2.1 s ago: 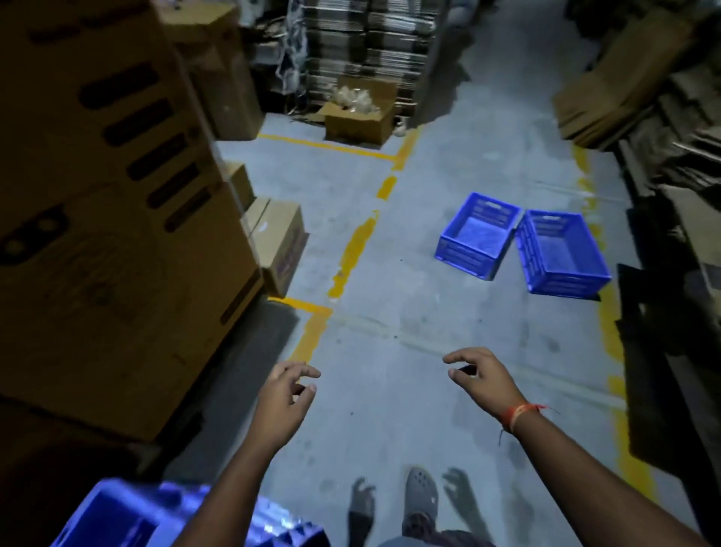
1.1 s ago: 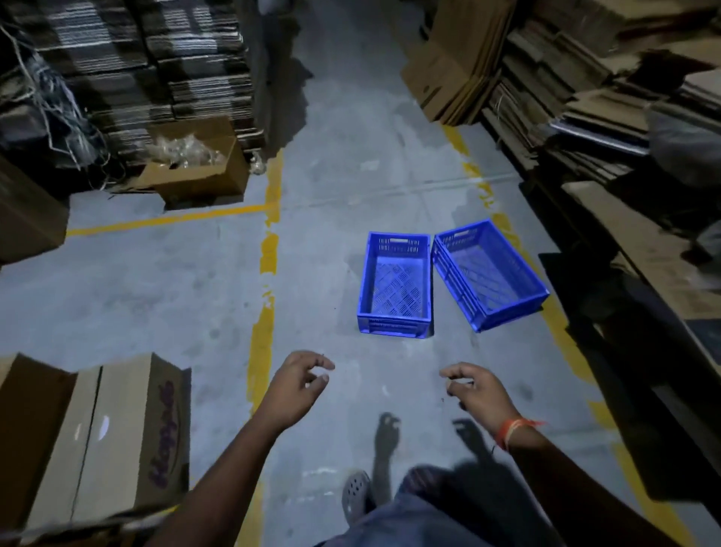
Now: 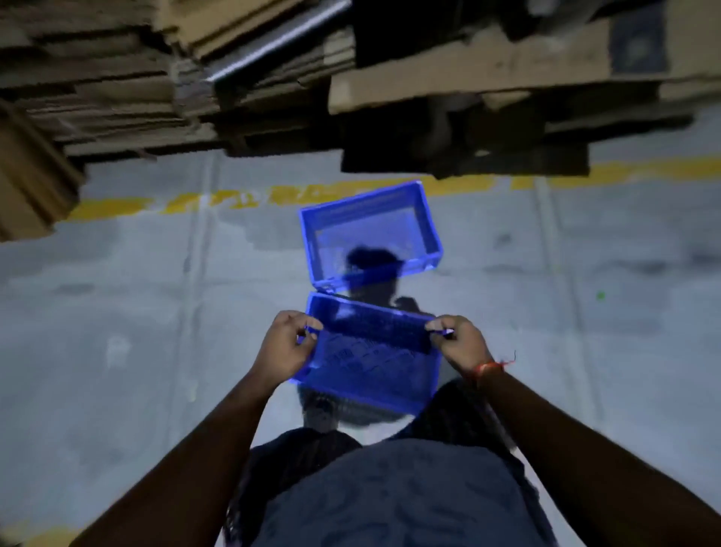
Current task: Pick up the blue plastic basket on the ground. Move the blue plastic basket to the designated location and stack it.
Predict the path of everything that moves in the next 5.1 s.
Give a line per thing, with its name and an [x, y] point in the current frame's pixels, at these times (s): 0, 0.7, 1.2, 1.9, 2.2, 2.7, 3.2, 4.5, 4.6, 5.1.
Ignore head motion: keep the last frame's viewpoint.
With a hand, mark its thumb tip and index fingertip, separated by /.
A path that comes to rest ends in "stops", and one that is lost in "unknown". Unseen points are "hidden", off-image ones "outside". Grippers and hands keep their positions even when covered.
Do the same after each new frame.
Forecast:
blue perforated plastic basket: [367, 353] [367, 353] [377, 357] [377, 362] [401, 367] [566, 360] outside outside outside outside
left hand: [309, 338]/[321, 330] [316, 343]/[316, 340] [306, 342]/[315, 332] [310, 345]/[313, 340] [327, 339]/[331, 336] [485, 292]/[484, 291] outside outside outside outside
right hand: [436, 341]/[427, 333] [426, 370]/[427, 358] [427, 373]/[425, 362] [431, 368]/[428, 363] [480, 386]/[474, 378] outside outside outside outside outside

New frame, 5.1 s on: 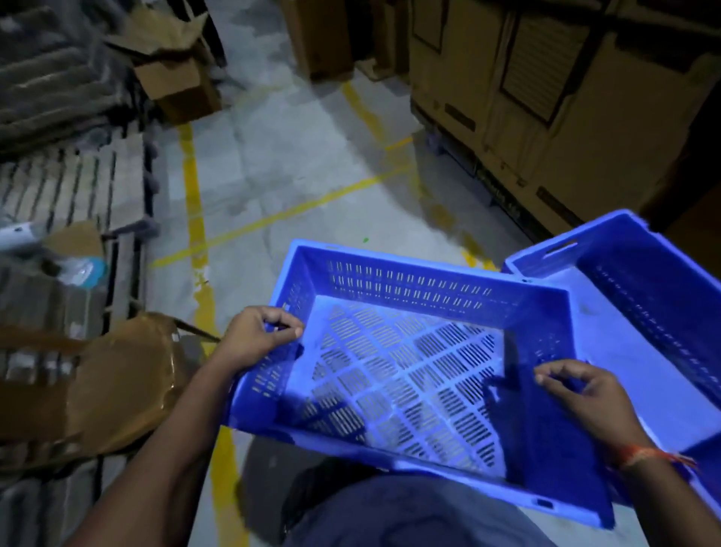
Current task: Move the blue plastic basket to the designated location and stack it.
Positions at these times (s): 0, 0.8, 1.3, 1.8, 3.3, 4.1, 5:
blue perforated plastic basket: [419, 378] [462, 371] [664, 393] [674, 360] [668, 356] [672, 363] [661, 355]
left hand: [297, 335]/[297, 334] [347, 228]/[346, 227] [501, 167]/[497, 167] [612, 197]/[608, 196] [631, 199]/[629, 198] [626, 203]/[621, 202] [626, 205]/[624, 203]
right hand: [537, 383]/[536, 380] [527, 421]/[523, 418] outside outside outside outside outside

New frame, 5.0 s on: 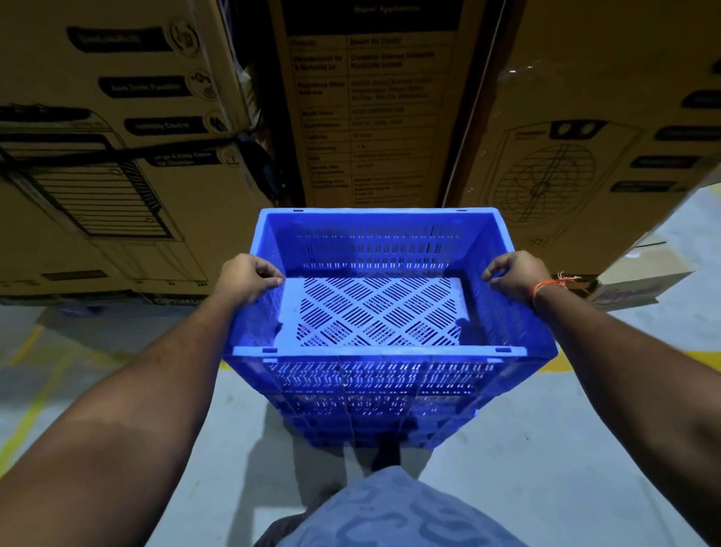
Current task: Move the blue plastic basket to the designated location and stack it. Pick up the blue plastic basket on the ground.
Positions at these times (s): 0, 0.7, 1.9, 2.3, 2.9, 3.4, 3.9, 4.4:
left hand: [281, 283]/[278, 284] [279, 288]/[276, 289] [350, 295]/[358, 289] [466, 463]/[482, 465] outside outside outside outside
right hand: [495, 287]/[490, 284] [498, 287]/[490, 284] [524, 311]/[518, 293] outside outside outside outside outside

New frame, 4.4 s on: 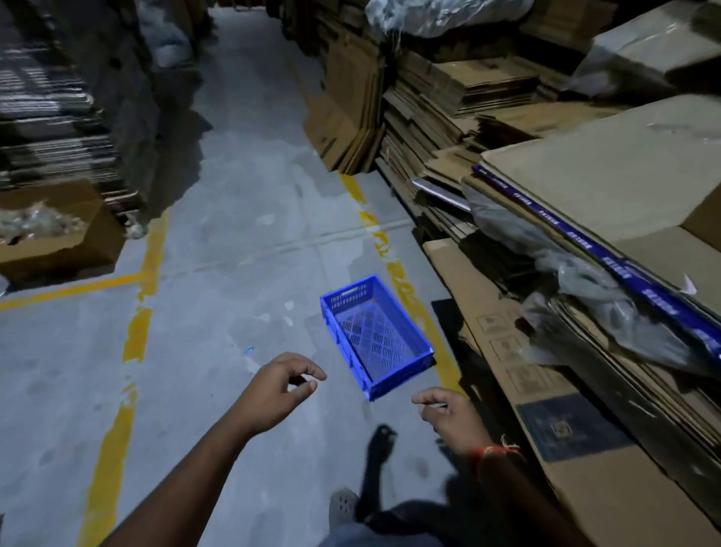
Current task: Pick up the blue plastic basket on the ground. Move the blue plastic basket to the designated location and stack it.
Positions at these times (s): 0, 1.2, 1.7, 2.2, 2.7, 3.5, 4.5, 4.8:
blue perforated plastic basket with white corner mark: [376, 336] [376, 336] [373, 330] [365, 324] [357, 293] [352, 484] hidden hidden
left hand: [314, 386]/[324, 383] [344, 281]/[347, 283] [350, 298]/[354, 297] [346, 285]/[348, 285] [340, 242]/[343, 238] [412, 378]/[414, 377] unknown
right hand: [423, 411]/[414, 405] [385, 342]/[391, 338] [393, 366]/[399, 360] [397, 353]/[399, 351] [383, 322]/[382, 319] outside unknown

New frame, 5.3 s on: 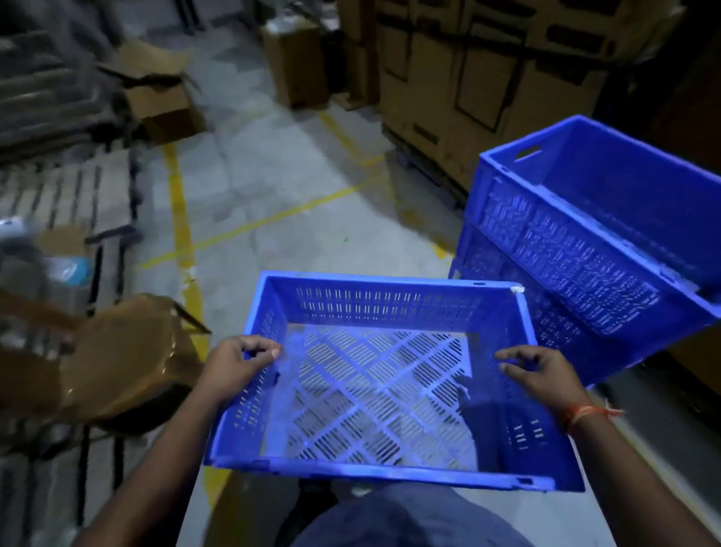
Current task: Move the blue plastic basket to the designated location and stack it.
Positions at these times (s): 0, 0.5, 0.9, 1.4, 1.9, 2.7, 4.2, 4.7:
blue perforated plastic basket with white corner mark: [394, 380] [387, 301] [436, 249] [491, 222] [576, 168] [650, 144] stops
left hand: [279, 357]/[277, 356] [311, 226]/[309, 227] [366, 143]/[361, 142] [422, 93]/[416, 95] [496, 53]/[491, 56] [571, 63]/[567, 64] [584, 70]/[581, 70] [585, 69]/[581, 69]
right hand: [502, 368]/[500, 360] [517, 363]/[512, 358] [622, 324]/[617, 319] outside/[719, 297] outside outside outside outside

